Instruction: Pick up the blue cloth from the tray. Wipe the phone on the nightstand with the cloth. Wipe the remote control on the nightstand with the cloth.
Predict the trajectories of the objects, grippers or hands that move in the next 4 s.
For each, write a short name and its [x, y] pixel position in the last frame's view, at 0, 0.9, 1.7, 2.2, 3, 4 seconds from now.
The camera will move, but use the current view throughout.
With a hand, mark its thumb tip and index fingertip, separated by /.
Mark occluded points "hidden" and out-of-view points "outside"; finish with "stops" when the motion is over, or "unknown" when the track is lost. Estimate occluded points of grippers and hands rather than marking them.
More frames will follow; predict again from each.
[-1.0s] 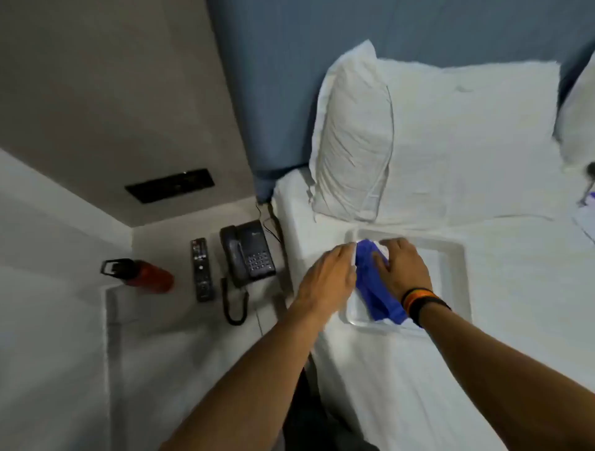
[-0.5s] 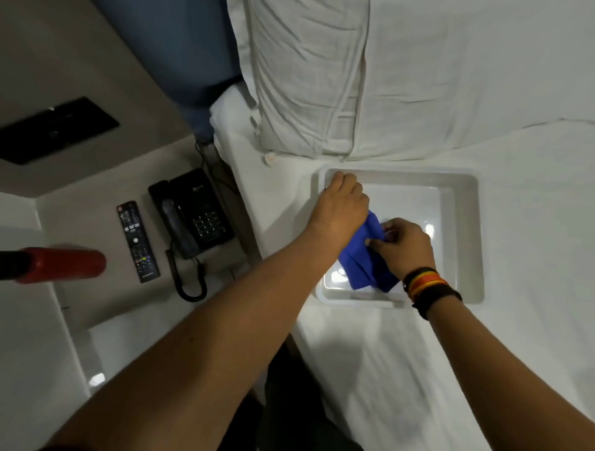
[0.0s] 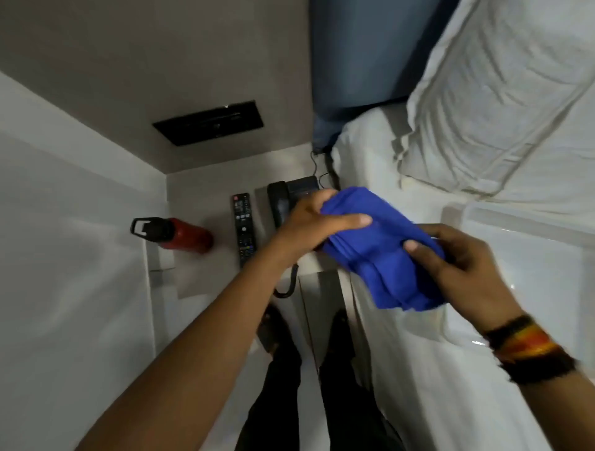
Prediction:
blue cloth: [382, 247] [280, 202] [300, 200] [310, 240] [237, 214] [227, 219]
left hand: [366, 219]/[357, 207] [292, 252]/[279, 233] [292, 253]/[276, 231] [294, 256]/[275, 229] [251, 267]/[234, 244] [253, 266]/[235, 242]
right hand: [410, 245]/[404, 238] [269, 209]/[271, 188] [304, 199]/[297, 170] [325, 269]/[306, 237] [255, 227]/[234, 201] [239, 230]/[231, 216]

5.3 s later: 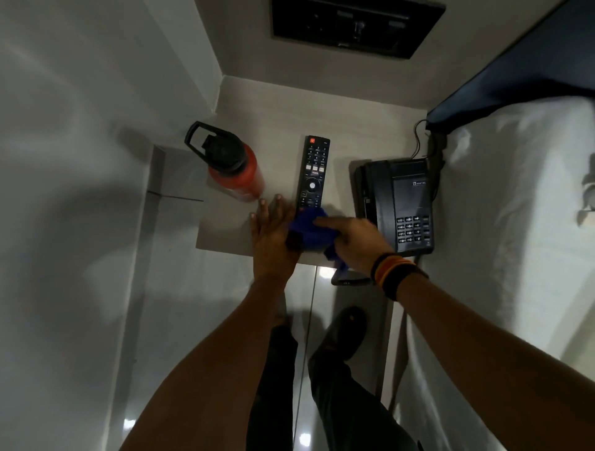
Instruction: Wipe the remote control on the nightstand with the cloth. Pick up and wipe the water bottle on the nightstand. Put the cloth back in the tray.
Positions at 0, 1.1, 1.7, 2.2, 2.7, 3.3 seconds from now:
blue cloth: [313, 232] [241, 75] [286, 257] [372, 231] [397, 232] outside
red water bottle with black lid: [234, 167] [251, 141] [227, 132] [224, 165] [227, 184] [227, 184]
left hand: [307, 233]/[292, 206] [244, 44]/[240, 60] [209, 28]/[200, 59] [247, 157]/[214, 122] [309, 286]/[261, 243] outside
right hand: [330, 235]/[316, 220] [281, 144]/[227, 37] [308, 282]/[271, 257] [380, 214]/[388, 201] [421, 213]/[417, 185] outside

